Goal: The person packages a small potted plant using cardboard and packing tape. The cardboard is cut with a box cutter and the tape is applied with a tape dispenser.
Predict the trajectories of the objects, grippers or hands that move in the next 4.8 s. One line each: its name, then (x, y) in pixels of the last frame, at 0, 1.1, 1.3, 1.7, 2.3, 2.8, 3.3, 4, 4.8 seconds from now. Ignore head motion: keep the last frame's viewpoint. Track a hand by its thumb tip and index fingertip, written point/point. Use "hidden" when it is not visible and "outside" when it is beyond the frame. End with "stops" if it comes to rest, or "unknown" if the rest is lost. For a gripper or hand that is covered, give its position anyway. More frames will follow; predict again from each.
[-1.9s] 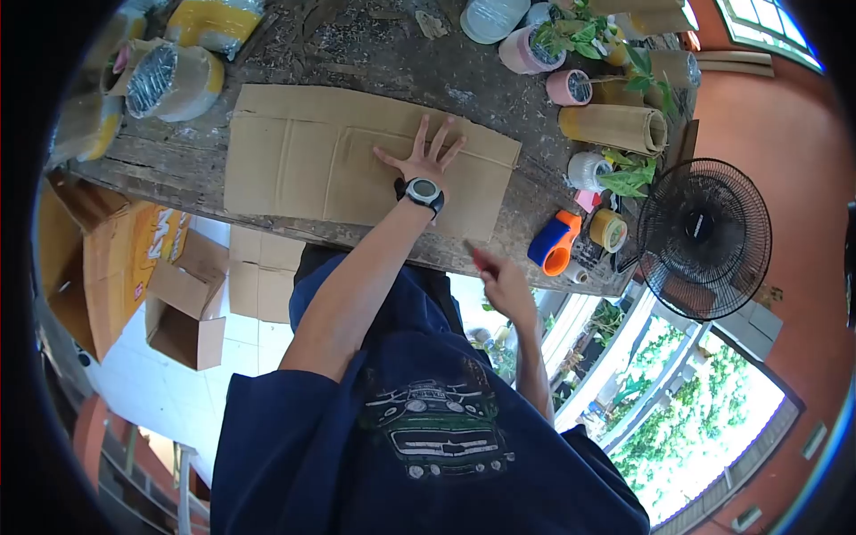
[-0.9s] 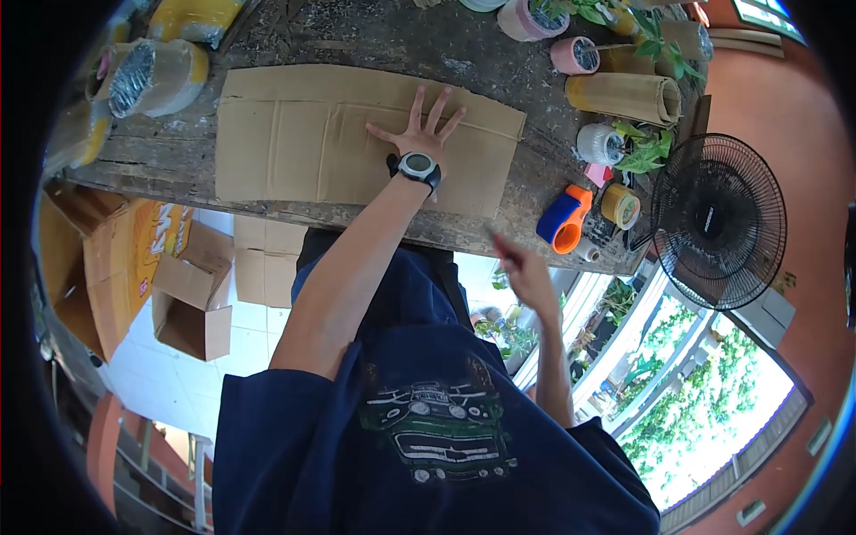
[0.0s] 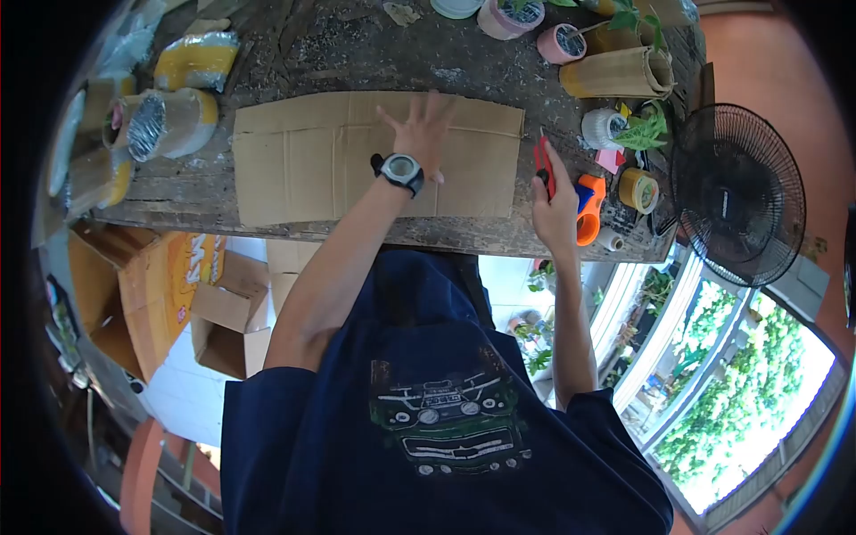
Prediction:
long brown cardboard sheet: (372, 151) (380, 157) (411, 166) (423, 154) (430, 147) (413, 149) (421, 146) stops
red box cutter: (544, 165) (541, 230) (483, 188) (472, 135) (411, 132) (425, 117) (444, 114) (470, 190) (472, 218)
left hand: (434, 180)/(452, 104) (330, 200)/(319, 190) (389, 228)/(389, 229) (391, 205)/(383, 126) (395, 209)/(381, 111) (396, 207)/(381, 110) (395, 209)/(381, 110) (393, 210)/(382, 110) (387, 207)/(379, 109)
right hand: (538, 181)/(551, 143) (522, 250)/(550, 220) (472, 210)/(490, 178) (460, 162)/(475, 127) (412, 175)/(415, 126) (427, 154)/(428, 108) (449, 154)/(447, 108) (476, 214)/(470, 173) (477, 239)/(476, 198)

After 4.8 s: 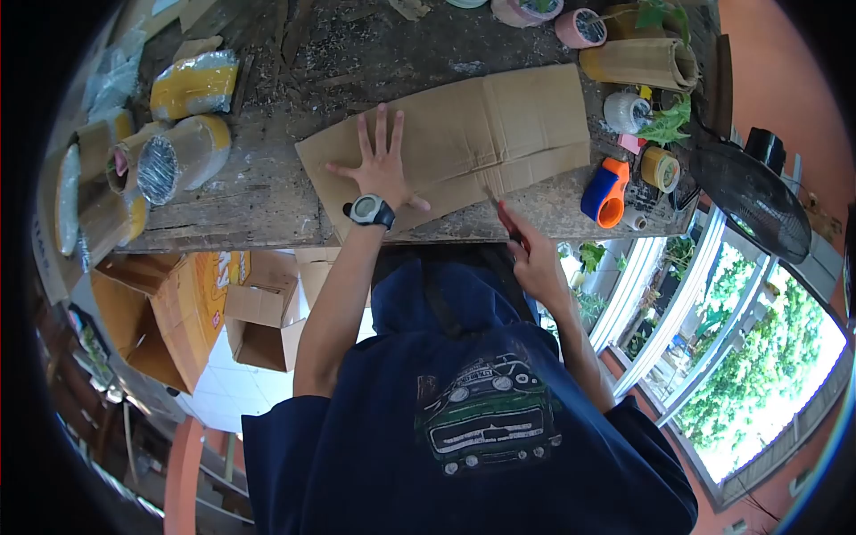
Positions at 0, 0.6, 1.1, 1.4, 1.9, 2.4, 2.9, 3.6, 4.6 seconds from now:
long brown cardboard sheet: (447, 143) (443, 148) (435, 160) (440, 163) (439, 162) (438, 162) (440, 160) (446, 160) (449, 155)
red box cutter: (507, 221) (465, 112) (526, 228) (471, 149) (487, 256) (495, 254) (505, 226) (530, 223) (544, 239)
left hand: (420, 209)/(401, 113) (458, 188)/(430, 96) (439, 207)/(425, 112) (450, 207)/(438, 112) unknown
right hand: (513, 240)/(510, 201) (470, 137)/(468, 102) (525, 249)/(529, 216) (471, 179)/(475, 138) (495, 268)/(494, 225) (505, 273)/(500, 237) (509, 247)/(507, 210) (532, 247)/(533, 208) (549, 254)/(546, 214)

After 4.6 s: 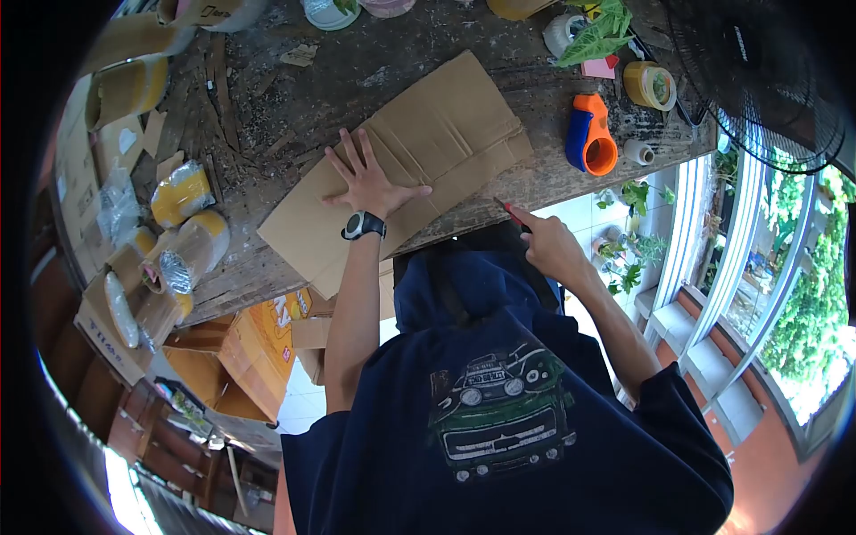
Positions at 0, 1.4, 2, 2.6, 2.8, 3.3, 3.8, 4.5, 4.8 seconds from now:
long brown cardboard sheet: (396, 165) (385, 189) (370, 194) (374, 192) (373, 192) (371, 196) (372, 196) (377, 190) (363, 213)
red box cutter: (515, 215) (509, 145) (462, 125) (500, 161) (476, 131) (483, 119) (545, 204) (509, 107) (509, 107)
left hand: (428, 194)/(360, 132) (406, 216)/(353, 141) (469, 201)/(426, 117) (468, 201)/(428, 114) (468, 200)/(429, 114) (468, 200)/(426, 114) (468, 201)/(429, 114) (317, 255)/(269, 271) (282, 297)/(276, 292)
right hand: (525, 229)/(508, 188) (518, 176)/(514, 134) (470, 157)/(463, 115) (506, 184)/(501, 142) (488, 162)/(480, 120) (490, 146)/(483, 108) (549, 229)/(551, 189) (493, 165)/(504, 121) (479, 153)/(484, 107)

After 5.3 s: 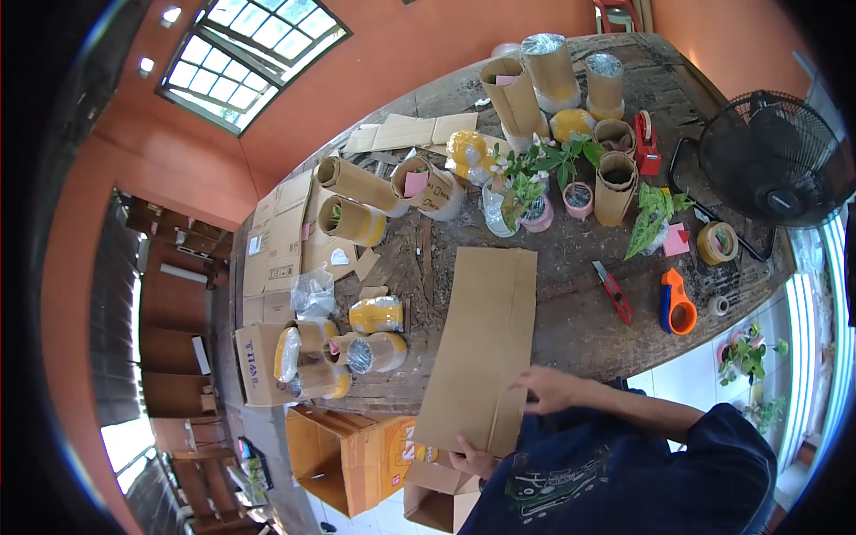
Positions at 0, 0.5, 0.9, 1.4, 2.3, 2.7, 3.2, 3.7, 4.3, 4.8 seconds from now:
long brown cardboard sheet: (484, 345) (482, 328) (478, 317) (471, 305) (460, 316) (464, 314) (450, 330) (441, 336) (451, 351) (449, 351)
left hand: (457, 438)/(455, 433) (512, 408)/(519, 405) (520, 396)/(517, 387) (516, 376)/(512, 364) (484, 373)/(484, 367) (488, 371)/(486, 360) (471, 382)/(467, 369) (456, 373)/(455, 359) (440, 366)/(440, 356) (441, 361)/(437, 351)
right hand: (523, 410)/(510, 389) (539, 416)/(536, 409) (535, 391)/(527, 379) (529, 366)/(531, 361) (514, 358)/(509, 349) (509, 359)/(503, 349) (500, 369)/(498, 359) (496, 373)/(491, 362) (466, 362)/(462, 354) (469, 358)/(457, 345)

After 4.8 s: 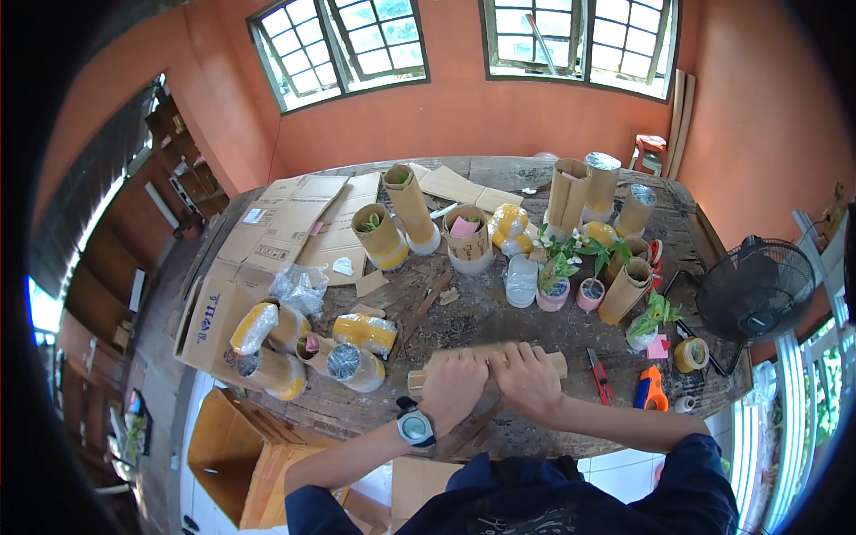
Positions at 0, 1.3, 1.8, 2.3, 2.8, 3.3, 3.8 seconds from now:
long brown cardboard sheet: (487, 368) (489, 376) (493, 399) (495, 410) (496, 425) (496, 437) (497, 448)
left hand: (472, 378)/(471, 367) (471, 383)/(478, 362) (481, 411)/(485, 391) (486, 414)/(487, 396) (483, 433)/(487, 416) (488, 449)/(485, 434) (486, 459)/(488, 443)
right hand: (505, 379)/(503, 360) (514, 393)/(505, 372) (517, 417)/(505, 389) (517, 426)/(507, 406) (513, 437)/(506, 417) (511, 446)/(505, 429) (511, 457)/(507, 438)

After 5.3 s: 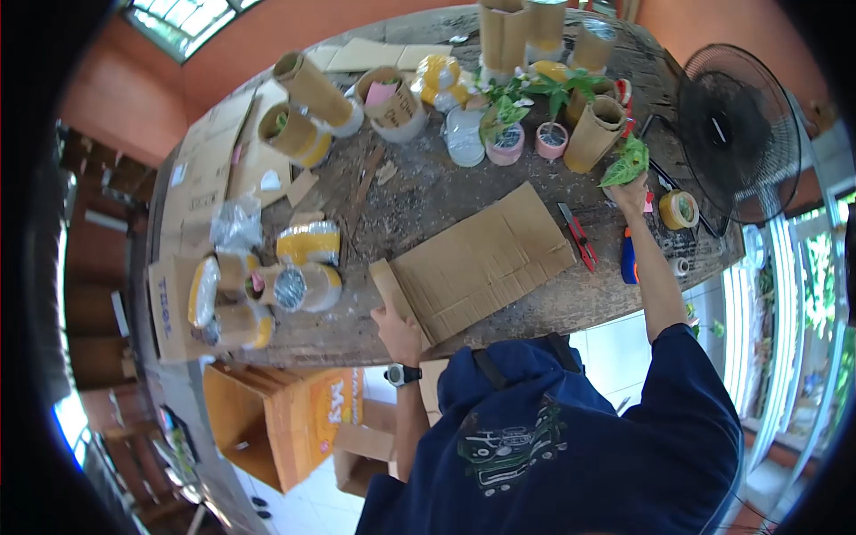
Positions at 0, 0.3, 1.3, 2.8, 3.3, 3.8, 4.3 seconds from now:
long brown cardboard sheet: (473, 265) (462, 278) (463, 261) (475, 255) (475, 252) (490, 251) (462, 270)
small leafy plant in white pot: (622, 178) (618, 183) (408, 339) (439, 325) (442, 320) (496, 311) (542, 319)
left hand: (411, 316)/(396, 299) (401, 334)/(389, 317) (390, 342)/(395, 334) (434, 336)/(401, 315) (443, 331)/(404, 320) (464, 315)/(491, 322) (530, 343)/(512, 291)
right hand: (604, 182)/(642, 169) (609, 181)/(647, 176) (409, 351)/(419, 319) (426, 332)/(446, 310) (432, 329)/(453, 302) (484, 349)/(476, 305) (529, 336)/(499, 316)

